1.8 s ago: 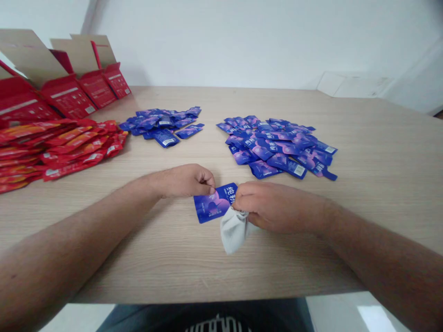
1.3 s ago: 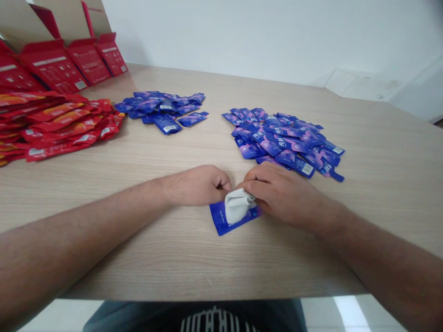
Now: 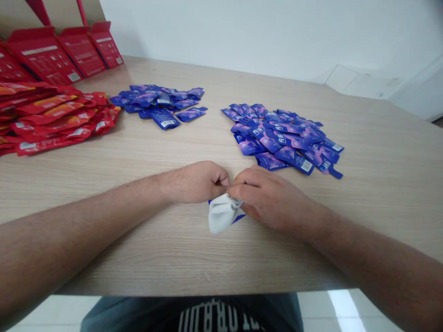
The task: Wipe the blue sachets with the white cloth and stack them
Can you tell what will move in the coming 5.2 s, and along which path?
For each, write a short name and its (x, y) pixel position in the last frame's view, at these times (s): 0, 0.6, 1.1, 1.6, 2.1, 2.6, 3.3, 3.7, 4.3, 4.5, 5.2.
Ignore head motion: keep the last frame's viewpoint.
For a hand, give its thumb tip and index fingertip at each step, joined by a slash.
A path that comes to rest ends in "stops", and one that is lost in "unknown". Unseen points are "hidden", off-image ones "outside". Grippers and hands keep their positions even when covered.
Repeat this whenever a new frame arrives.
white cloth: (223, 213) (233, 211) (238, 200) (225, 214) (230, 216) (241, 201) (238, 209) (239, 206) (227, 209) (243, 198) (233, 215)
blue sachet: (234, 215) (219, 208) (223, 212) (213, 206) (216, 208) (224, 208) (220, 209) (221, 209) (212, 207) (226, 209) (215, 208)
right hand: (241, 199)/(231, 199) (247, 198)/(237, 200) (250, 192)/(241, 192) (245, 196)/(236, 197) (245, 201)/(237, 202) (250, 193)/(243, 196) (248, 197)/(243, 199) (249, 196)/(243, 197) (245, 195)/(238, 194) (253, 192)/(248, 194) (247, 200)/(241, 202)

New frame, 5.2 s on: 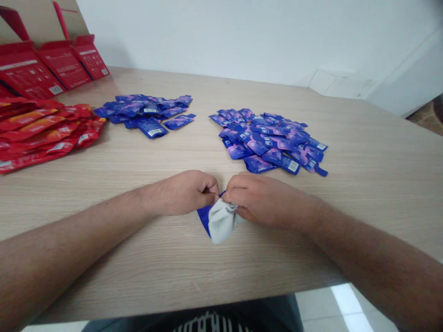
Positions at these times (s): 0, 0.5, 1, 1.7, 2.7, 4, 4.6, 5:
white cloth: (223, 221) (233, 202) (225, 205) (234, 197) (224, 223) (252, 155) (252, 155) (247, 161)
blue sachet: (206, 216) (216, 216) (211, 219) (219, 215) (206, 217) (217, 168) (224, 199) (223, 199)
left hand: (213, 200)/(214, 207) (213, 199)/(215, 206) (213, 199)/(213, 205) (214, 199)/(215, 205) (213, 200)/(214, 206) (201, 176)/(199, 178) (216, 209)/(217, 182) (215, 202)/(213, 190)
right hand: (236, 205)/(231, 207) (241, 197)/(237, 200) (237, 196)/(233, 197) (241, 194)/(238, 197) (237, 208)/(232, 210) (257, 158)/(254, 152) (257, 158)/(255, 152) (253, 165)/(251, 160)

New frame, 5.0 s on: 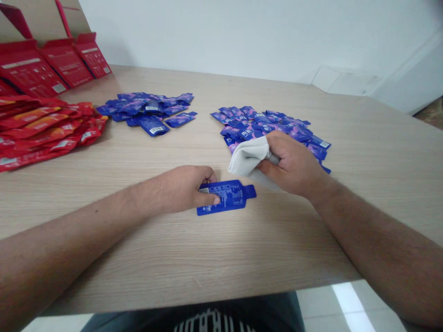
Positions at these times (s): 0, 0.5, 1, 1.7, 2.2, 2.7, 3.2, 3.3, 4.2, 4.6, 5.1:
white cloth: (249, 158) (244, 166) (216, 207) (228, 206) (221, 202) (220, 215) (230, 194) (220, 203) (225, 208) (229, 202) (222, 202)
blue sachet: (224, 196) (222, 201) (227, 211) (216, 202) (216, 212) (209, 202) (218, 208) (215, 212) (212, 205) (215, 206) (212, 212)
left hand: (216, 199)/(214, 187) (212, 192)/(211, 195) (214, 189)/(214, 197) stops
right hand: (254, 162)/(253, 156) (250, 169)/(250, 164) (230, 193)/(226, 194) (237, 196)/(231, 197) (235, 190)/(230, 190) (234, 198)/(229, 200) (238, 191)/(234, 191) (234, 192)/(231, 193) (237, 197)/(234, 198) (238, 195)/(236, 195) (236, 193)/(233, 194)

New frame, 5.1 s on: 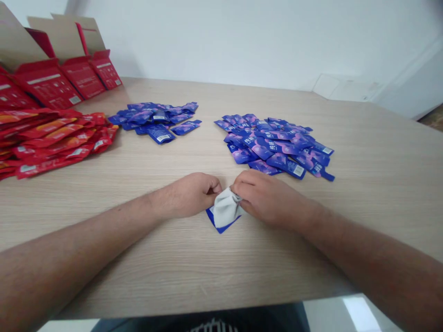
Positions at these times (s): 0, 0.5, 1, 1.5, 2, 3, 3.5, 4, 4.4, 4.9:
white cloth: (226, 208) (223, 221) (233, 211) (230, 206) (224, 220) (229, 206) (225, 224) (237, 211) (237, 209) (230, 208)
blue sachet: (217, 218) (212, 211) (218, 213) (218, 218) (212, 210) (217, 216) (215, 209) (221, 211) (221, 211) (216, 216)
right hand: (240, 200)/(237, 200) (238, 208)/(236, 209) (243, 204)/(239, 205) (242, 200)/(238, 200) (240, 206)/(237, 209) (242, 199)/(239, 201) (240, 209)/(238, 212) (246, 205)/(242, 205) (247, 202)/(244, 203) (243, 200)/(239, 202)

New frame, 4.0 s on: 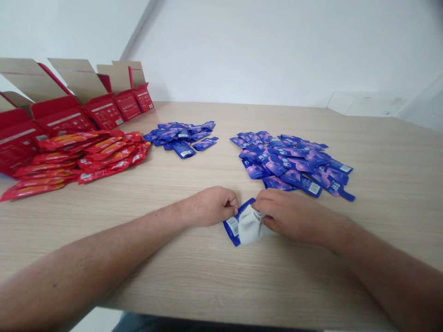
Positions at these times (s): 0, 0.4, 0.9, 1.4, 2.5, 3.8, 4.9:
white cloth: (251, 225) (252, 222) (245, 221) (243, 233) (254, 199) (246, 217) (241, 216)
blue sachet: (237, 223) (237, 223) (231, 228) (231, 221) (220, 166) (162, 159) (162, 159)
left hand: (233, 212)/(235, 217) (233, 211)/(235, 217) (231, 211)/(235, 216) (231, 211)/(234, 216) (208, 167)/(206, 171) (213, 180)/(216, 179) (267, 162)/(267, 163)
right hand: (261, 219)/(257, 220) (261, 217)/(258, 217) (257, 214)/(254, 216) (256, 221)/(255, 224) (265, 198)/(264, 196) (257, 214)/(252, 212) (255, 212)/(248, 209)

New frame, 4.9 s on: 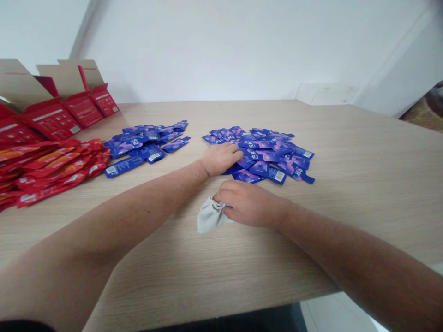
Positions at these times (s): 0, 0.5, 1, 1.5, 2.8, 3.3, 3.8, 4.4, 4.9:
white cloth: (210, 215) (210, 224) (212, 229) (212, 229) (212, 227) (210, 225) (200, 240) (210, 231) (204, 234)
blue sachet: hidden (220, 170) (193, 197) (200, 206) (199, 234) (199, 235) (190, 238) (196, 237) (192, 239)
left hand: (237, 158)/(237, 159) (210, 170)/(208, 173) (179, 202)/(185, 202) (199, 196)/(203, 186) (201, 214)/(202, 221) stops
right hand: (224, 209)/(217, 207) (224, 214)/(216, 213) (223, 220)/(219, 222) (224, 220)/(220, 222) (225, 211)/(217, 211) (215, 216)/(210, 216) (212, 221)/(207, 221) (218, 221)/(210, 221) (217, 221)/(211, 220)

